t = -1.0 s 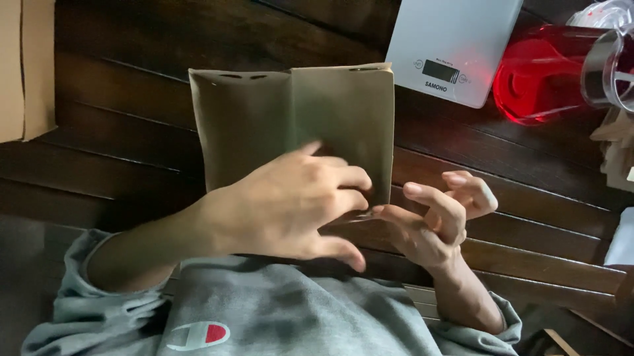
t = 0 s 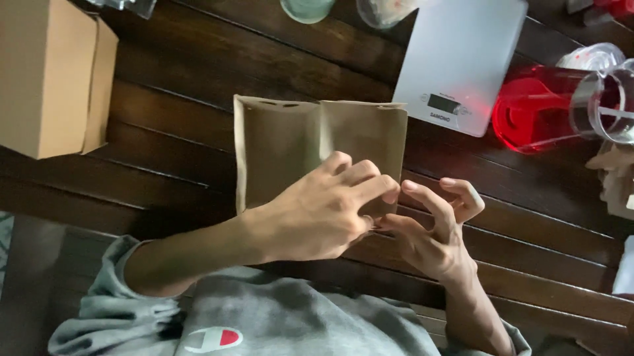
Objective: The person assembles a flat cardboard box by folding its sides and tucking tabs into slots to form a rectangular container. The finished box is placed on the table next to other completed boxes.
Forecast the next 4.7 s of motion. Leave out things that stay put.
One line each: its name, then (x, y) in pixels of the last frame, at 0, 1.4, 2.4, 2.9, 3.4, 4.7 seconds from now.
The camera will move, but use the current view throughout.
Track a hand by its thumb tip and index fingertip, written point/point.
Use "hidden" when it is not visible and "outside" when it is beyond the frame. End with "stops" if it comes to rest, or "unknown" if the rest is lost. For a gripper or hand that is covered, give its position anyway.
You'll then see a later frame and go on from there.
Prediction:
brown cardboard box: (320, 153) (336, 155) (350, 153) (384, 138) (379, 148) (381, 169)
left hand: (370, 227)/(367, 221) (283, 85)/(303, 108) (286, 94)/(334, 97) (303, 114)/(342, 91) (313, 118)/(315, 113) (353, 150)/(354, 120)
right hand: (391, 213)/(383, 222) (449, 176)/(433, 177) (440, 177)/(428, 169) (474, 173)/(464, 161) (456, 191)/(462, 173) (435, 197)/(461, 137)

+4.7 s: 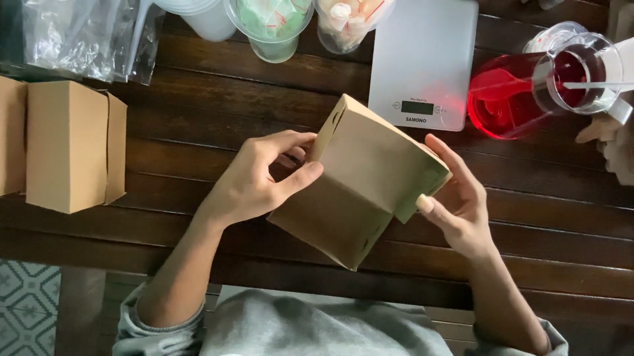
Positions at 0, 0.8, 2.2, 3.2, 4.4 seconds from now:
brown cardboard box: (359, 180) (371, 169) (356, 199) (351, 202) (333, 191)
left hand: (323, 168)/(323, 142) (315, 179)/(326, 129) (276, 177)/(304, 177) (301, 225)/(320, 196) (365, 323)/(360, 320)
right hand: (417, 198)/(433, 139) (417, 195)/(441, 143) (407, 244)/(399, 168) (397, 255)/(391, 196) (322, 252)/(354, 193)

